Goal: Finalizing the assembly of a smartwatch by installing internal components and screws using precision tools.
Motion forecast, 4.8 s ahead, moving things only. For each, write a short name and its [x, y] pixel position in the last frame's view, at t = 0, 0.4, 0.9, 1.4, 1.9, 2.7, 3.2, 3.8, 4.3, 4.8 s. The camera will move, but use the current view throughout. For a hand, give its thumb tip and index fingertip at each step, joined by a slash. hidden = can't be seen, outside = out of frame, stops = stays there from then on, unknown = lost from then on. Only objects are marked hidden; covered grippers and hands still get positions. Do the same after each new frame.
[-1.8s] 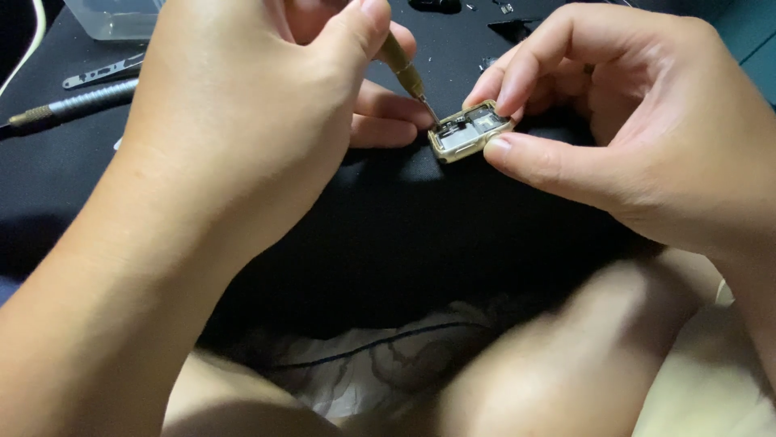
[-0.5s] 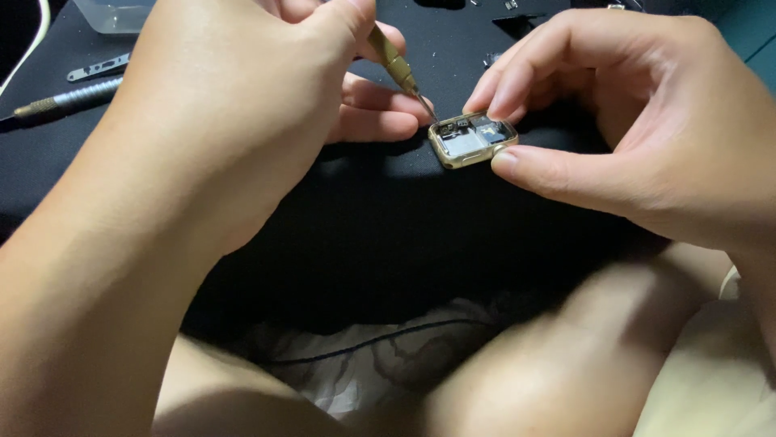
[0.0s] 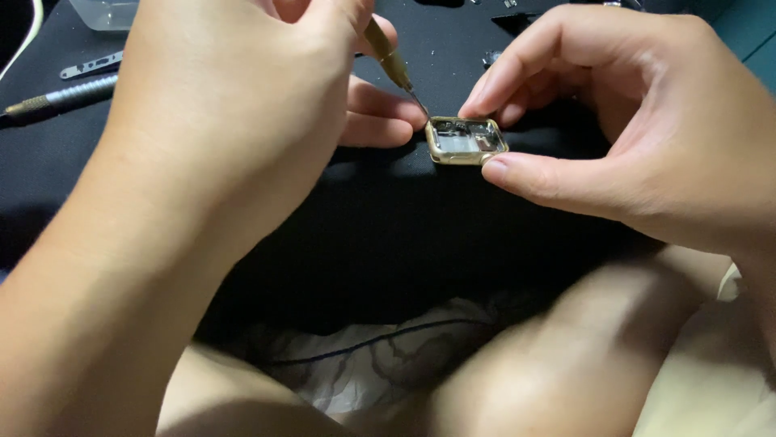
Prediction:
gold open smartwatch case: [467, 140] [465, 135] [459, 150] [460, 152] [460, 147] [450, 144] [471, 123] [473, 135] [456, 140] [444, 124]
brass precision screwdriver with purple band: [378, 44] [391, 49] [379, 50] [374, 48] [369, 46] [370, 48] [374, 50] [361, 3] [351, 19] [365, 39]
left hand: outside/[376, 13] [378, 4]/[394, 45] [374, 4]/[398, 73] [364, 10]/[374, 39] outside/[376, 36] outside/[381, 51] outside/[384, 38] outside [275, 73]/[323, 72] [372, 148]/[415, 153]
right hand: [478, 163]/[475, 109] [483, 147]/[489, 90] [479, 139]/[477, 105] [460, 135]/[463, 130] [456, 101]/[458, 122] [461, 151]/[463, 101] [467, 137]/[482, 98] [450, 196]/[474, 118] [440, 183]/[457, 134] [424, 142]/[472, 155]

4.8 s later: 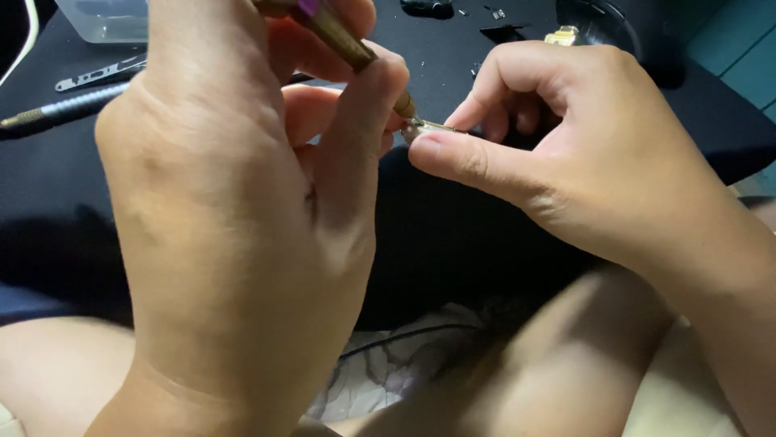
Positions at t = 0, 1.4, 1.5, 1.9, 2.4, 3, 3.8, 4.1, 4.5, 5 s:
gold open smartwatch case: [433, 131] hidden hidden hidden [445, 136] stops
brass precision screwdriver with purple band: [352, 51] [449, 17] [462, 15] outside [391, 53] [382, 112] [357, 111] [361, 106] [363, 103] [365, 100]
left hand: [360, 156]/[402, 160] [377, 132]/[408, 136] [388, 123]/[418, 128] [401, 76]/[426, 81] [395, 125]/[415, 129] [410, 162]/[426, 168] [413, 151]/[421, 161] [403, 137]/[410, 147] [399, 122]/[403, 133] [400, 110]/[399, 123]
right hand: [413, 149]/[461, 162] [416, 136]/[495, 158] [418, 134]/[498, 160] [421, 119]/[499, 154] [435, 171]/[425, 146] [424, 188]/[446, 144] stops

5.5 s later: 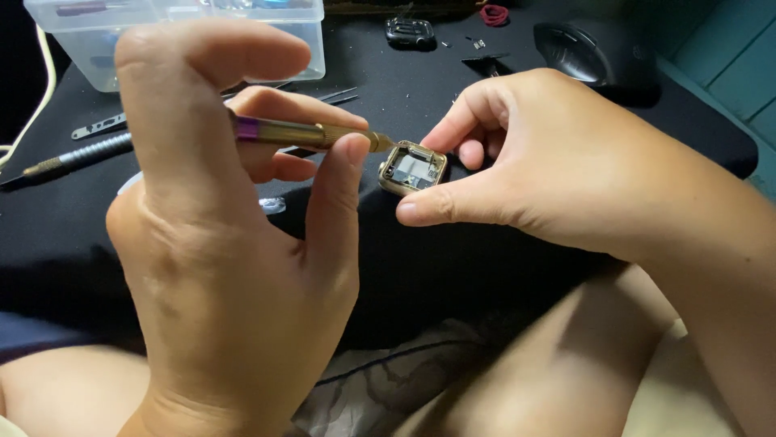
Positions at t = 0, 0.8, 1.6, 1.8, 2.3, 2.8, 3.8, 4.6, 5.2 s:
gold open smartwatch case: [412, 169] [412, 177] [418, 182] [421, 181] [428, 184] [429, 184] [424, 186] [425, 179] [421, 180]
brass precision screwdriver with purple band: [303, 135] [368, 67] [276, 84] [313, 99] [324, 123] [324, 124] [330, 129] [346, 102] [341, 107]
left hand: [343, 143]/[337, 156] [340, 33]/[367, 90] [319, 173]/[363, 149] [344, 187]/[384, 164] [351, 234]/[388, 211] [362, 216]/[396, 197] [342, 198]/[371, 185] [342, 144]/[369, 137] [351, 138]/[375, 135]
right hand: [399, 216]/[425, 177] [412, 228]/[400, 163] [435, 214]/[413, 161] [442, 210]/[425, 168] [445, 214]/[437, 173] [446, 214]/[440, 173] [442, 218]/[443, 184] [443, 217]/[448, 182] [440, 218]/[441, 182]

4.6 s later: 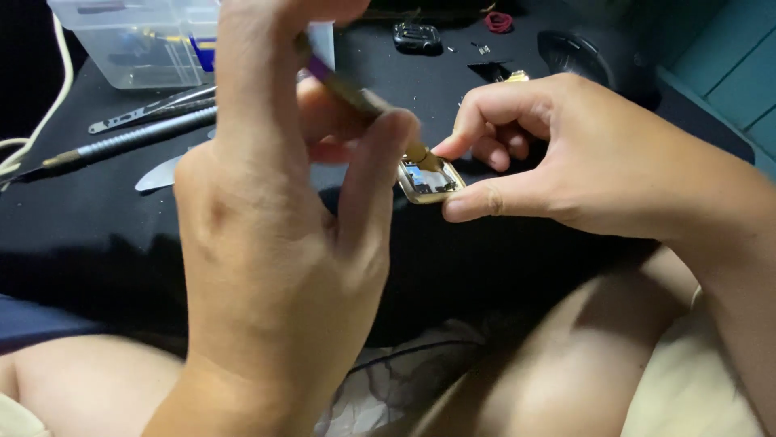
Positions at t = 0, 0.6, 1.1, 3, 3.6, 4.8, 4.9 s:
gold open smartwatch case: [429, 178] [426, 179] [428, 179] [421, 169] [433, 162] [445, 158] [448, 157]
brass precision screwdriver with purple band: [358, 100] [353, 104] [358, 111] outside hidden [371, 90] [369, 82]
left hand: [353, 141]/[378, 134] [362, 134]/[385, 132] [362, 134]/[382, 133] outside/[327, 15] [367, 74]/[362, 83] [340, 108]/[366, 122] [339, 106]/[363, 119]
right hand: [447, 215]/[452, 182] [444, 216]/[445, 181] [445, 216]/[448, 181] [398, 206]/[420, 148] [438, 189]/[424, 146] [461, 180]/[462, 138] [463, 178]/[465, 138]

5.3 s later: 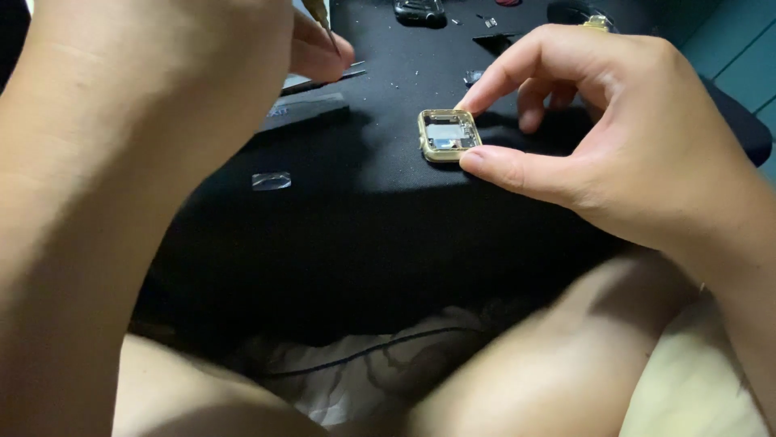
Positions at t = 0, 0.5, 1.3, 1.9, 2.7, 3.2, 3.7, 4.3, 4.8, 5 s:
brass precision screwdriver with purple band: [316, 11] [302, 16] [285, 22] [287, 20] [291, 18] [306, 17] [385, 55] [373, 58] [382, 58] [386, 60]
left hand: [281, 24]/[336, 79] [365, 7]/[398, 44] [60, 76]/[130, 68] outside/[313, 4] [348, 45]/[358, 64] [316, 0]/[348, 24] outside/[385, 31] [368, 0]/[377, 16] outside/[382, 21] [385, 2]/[383, 26]
right hand: [469, 159]/[473, 116] [469, 158]/[471, 116] [476, 150]/[479, 107] [475, 148]/[478, 107] [472, 154]/[480, 111] [467, 151]/[506, 82] [465, 166]/[505, 96] [468, 163]/[511, 101] stops

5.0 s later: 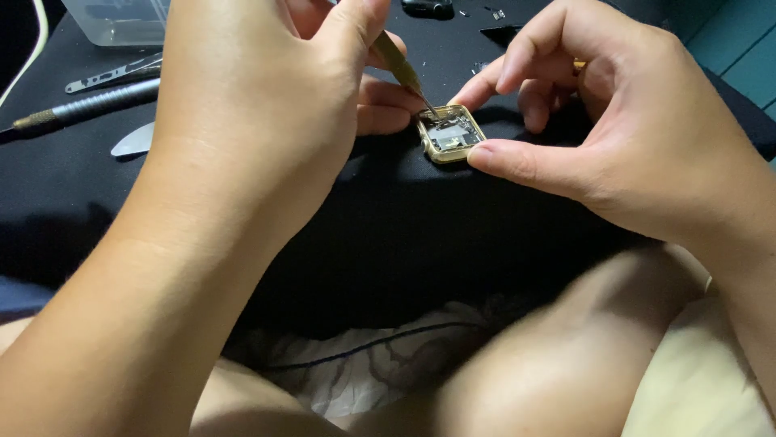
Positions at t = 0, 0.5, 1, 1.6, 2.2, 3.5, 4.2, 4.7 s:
gold open smartwatch case: [451, 134] [451, 133] [450, 130] [449, 123] [453, 138] [443, 148] [436, 137] [438, 138]
brass precision screwdriver with purple band: [386, 49] [379, 48] [381, 51] [366, 50] [373, 56] [365, 42] [382, 54] [383, 40]
left hand: outside/[383, 13] outside/[377, 23] outside/[378, 15] outside/[371, 24] outside/[386, 55] [337, 40]/[383, 37] [339, 172]/[397, 147] [369, 165]/[419, 146]
right hand: [467, 155]/[510, 94] [468, 153]/[506, 93] [470, 143]/[494, 92] [475, 122]/[481, 97] [469, 147]/[443, 134] [435, 197]/[435, 118] [429, 164]/[454, 148] [430, 164]/[463, 157]

